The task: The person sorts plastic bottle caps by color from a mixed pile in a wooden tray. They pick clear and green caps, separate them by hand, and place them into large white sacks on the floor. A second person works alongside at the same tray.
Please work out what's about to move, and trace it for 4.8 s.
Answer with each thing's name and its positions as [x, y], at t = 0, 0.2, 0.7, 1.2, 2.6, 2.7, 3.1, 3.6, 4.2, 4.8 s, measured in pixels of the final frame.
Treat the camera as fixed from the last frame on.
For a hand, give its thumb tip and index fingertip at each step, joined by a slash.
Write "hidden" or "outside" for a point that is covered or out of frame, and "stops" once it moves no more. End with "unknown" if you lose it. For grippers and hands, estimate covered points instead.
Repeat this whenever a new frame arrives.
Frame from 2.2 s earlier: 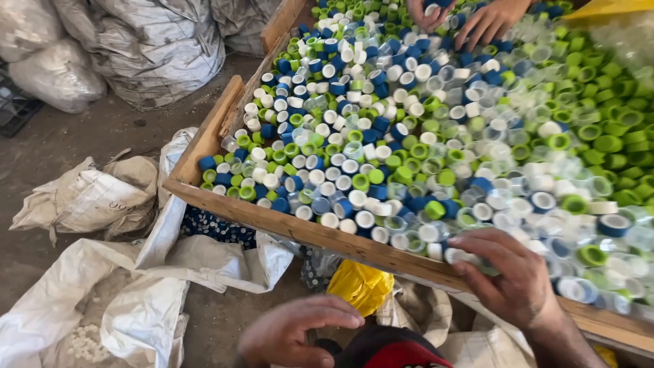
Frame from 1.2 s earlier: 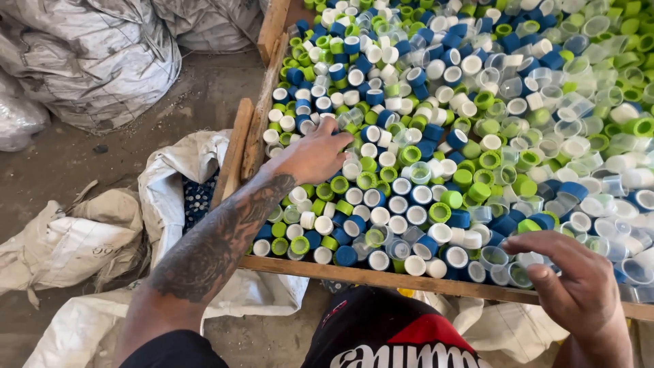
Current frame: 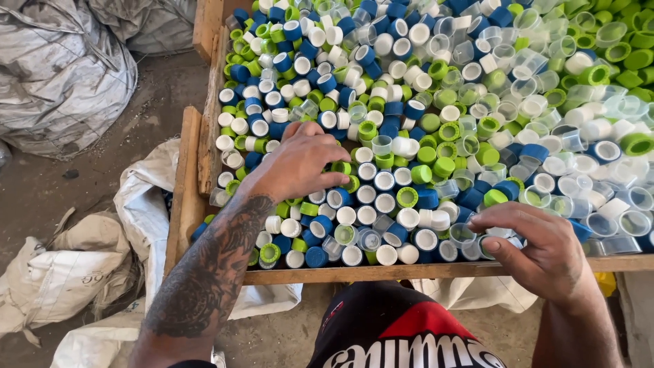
small white bottle cap: hidden [334, 157] [325, 144] hidden [388, 123] [399, 123] [386, 138] [381, 138] [389, 130] hidden
left hand: [349, 185]/[349, 163] [333, 151]/[347, 141] [329, 159]/[329, 142] [337, 153]/[341, 138] [386, 137]/[381, 126] [403, 137]/[397, 132] [403, 151]/[376, 148] [378, 151]/[376, 120] [373, 144]/[380, 134] [398, 153]/[400, 141]
right hand: [486, 241]/[475, 222] [473, 236]/[464, 199] [351, 137]/[331, 120] [374, 135]/[358, 112] [459, 121]/[452, 96] [449, 127]/[439, 97] [436, 129]/[435, 102] outside [528, 143]/[509, 123] [528, 144]/[507, 118]

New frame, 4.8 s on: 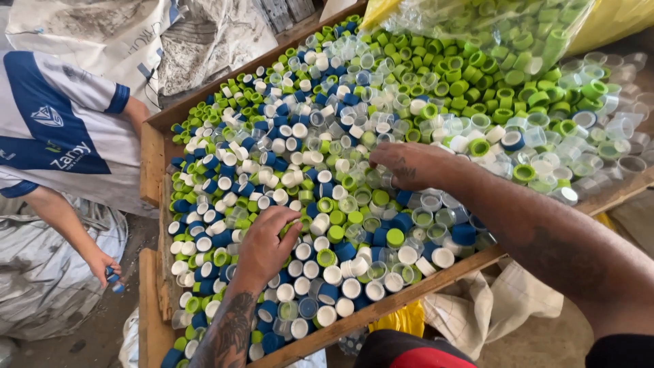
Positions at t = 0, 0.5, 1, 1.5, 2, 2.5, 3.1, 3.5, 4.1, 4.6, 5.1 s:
bunch of clear plastic caps: hidden hidden hidden [409, 112] [435, 88] [446, 81] [444, 82] [439, 90] [445, 85] [452, 80] [412, 126]
bunch of clear plastic caps: hidden hidden hidden hidden hidden [383, 154] [375, 161] [370, 166] [390, 168] [390, 146] [390, 125]
lime green bottle cap: hidden hidden hidden hidden hidden [389, 136] [396, 150] [378, 137] [391, 153] hidden hidden
left hand: [300, 224]/[300, 214] [311, 225]/[311, 208] [369, 195]/[371, 161] [366, 165]/[377, 149] [406, 142]/[380, 143] [398, 115]/[392, 122] [409, 164]/[390, 158] [371, 127]/[374, 140] [394, 168]/[389, 159] [399, 143]/[404, 113] [392, 136]/[396, 114]
right hand: [394, 179]/[372, 167] [397, 178]/[364, 167] [386, 196]/[379, 185] [406, 123]/[395, 103] [434, 97]/[429, 74] [439, 87]/[440, 62] [438, 85]/[441, 63] [431, 96]/[429, 74] [438, 93]/[438, 73] [446, 87]/[446, 69] [433, 142]/[416, 125]

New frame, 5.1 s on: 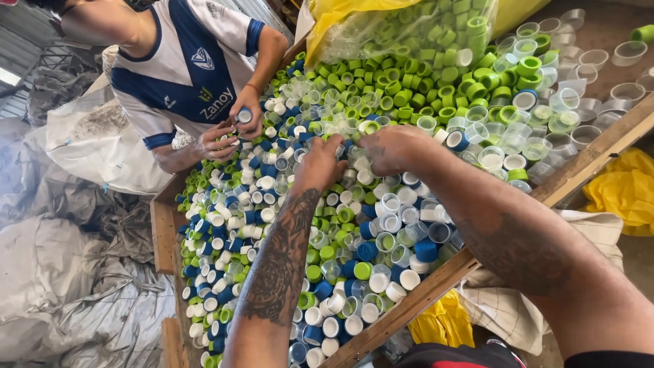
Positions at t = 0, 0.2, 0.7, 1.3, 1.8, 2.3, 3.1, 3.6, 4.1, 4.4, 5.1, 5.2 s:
bunch of clear plastic caps: [357, 153] [358, 143] [361, 112] [358, 122] [363, 120] [367, 119] [407, 79] [394, 123] [396, 141] [398, 126] [393, 108] [390, 125]
bunch of clear plastic caps: [337, 158] [336, 150] [327, 151] [330, 164] [344, 154] [362, 153] [382, 140] [326, 174] [288, 284] [281, 289] [278, 282] [283, 283]
left hand: [345, 165]/[343, 144] [342, 161]/[341, 144] [334, 154]/[331, 142] [339, 162]/[336, 151] [355, 162]/[357, 151] [366, 159]/[372, 147] [396, 147]/[386, 135] [338, 186]/[331, 164] [299, 296]/[297, 272] [289, 300]/[290, 274] [289, 288]/[287, 266] [291, 289]/[288, 263]
right hand: [378, 164]/[363, 150] [375, 163]/[367, 159] [360, 128]/[359, 118] [351, 132]/[358, 127] [359, 131]/[361, 123] [360, 129]/[362, 121] [408, 94]/[409, 78] [395, 125]/[393, 106] [403, 144]/[410, 145] [396, 137]/[399, 125] [391, 123]/[393, 110] [389, 142]/[394, 132]

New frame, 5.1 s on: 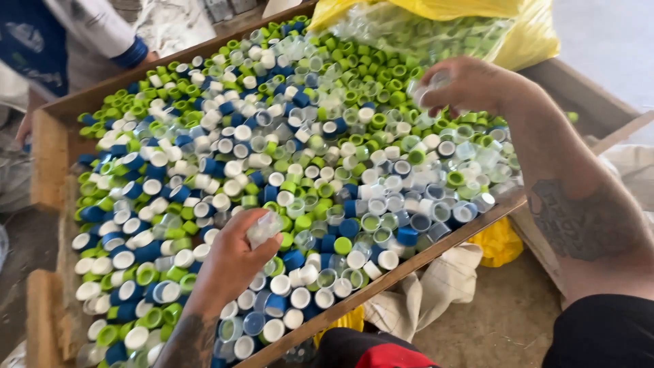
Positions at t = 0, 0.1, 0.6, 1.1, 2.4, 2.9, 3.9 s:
bunch of clear plastic caps: [425, 90] [415, 105] [387, 124] [403, 100] [391, 101] [376, 108] [314, 168]
bunch of clear plastic caps: [264, 229] [268, 231] [272, 232] [273, 232] [266, 230] [256, 224] [222, 202]
left hand: [281, 236]/[273, 215] [283, 238]/[274, 213] [284, 244]/[283, 219] [283, 239]/[282, 217] [279, 244]/[277, 218] [267, 238]/[261, 203] [229, 209]/[236, 187]
right hand: [423, 102]/[419, 93] [413, 119]/[411, 114] [386, 139]/[384, 128] [398, 118]/[401, 104] [382, 108]/[385, 101] [382, 84]/[357, 109] [317, 163]/[308, 159]

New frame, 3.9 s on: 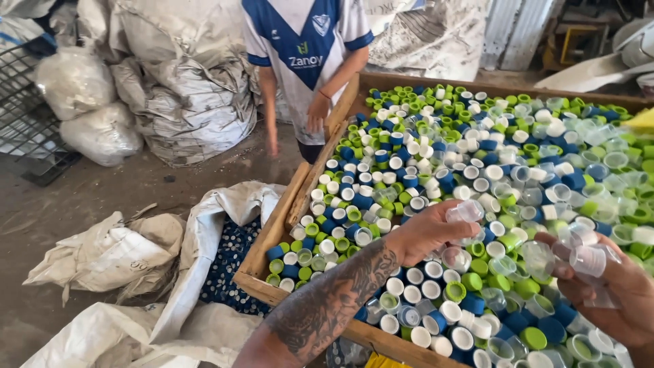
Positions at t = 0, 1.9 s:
bunch of clear plastic caps: [465, 218] outside
left hand: [474, 228]/[480, 214] outside

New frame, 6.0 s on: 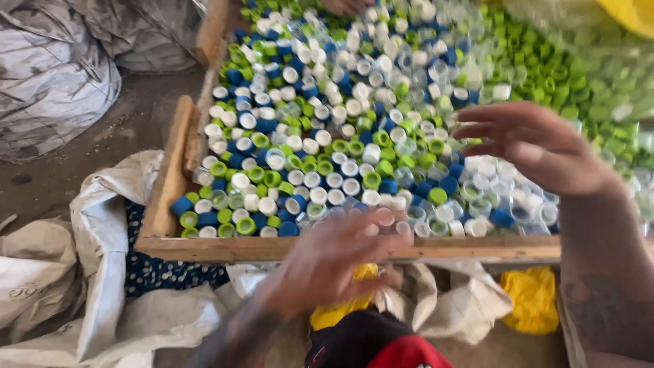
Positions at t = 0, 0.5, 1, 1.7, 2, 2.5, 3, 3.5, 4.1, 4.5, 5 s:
dark blue bottle cap: hidden hidden hidden [412, 94] [390, 117] [390, 116] [392, 106] hidden hidden hidden hidden
handful of white, green and clear caps: hidden hidden hidden [431, 117] [411, 138] [409, 134] [408, 129] [399, 130] [399, 124] [394, 126] [399, 117]
left hand: [399, 270]/[410, 236] [376, 150]/[381, 126] [392, 164]/[395, 142] [385, 134]/[382, 113] [387, 129]/[393, 96] [388, 129]/[397, 98] [389, 122]/[385, 88] [391, 117]/[394, 105] [395, 128]/[401, 113] [389, 125]/[388, 120] [396, 136]/[390, 132]
right hand: [509, 152]/[476, 122] [393, 152]/[382, 128] [396, 154]/[401, 140] [430, 89]/[421, 100] [402, 118]/[393, 119] [401, 107]/[389, 112] [403, 108]/[393, 108] [403, 116]/[389, 106] [399, 103]/[391, 104] [390, 112]/[388, 114] [391, 111]/[386, 110]

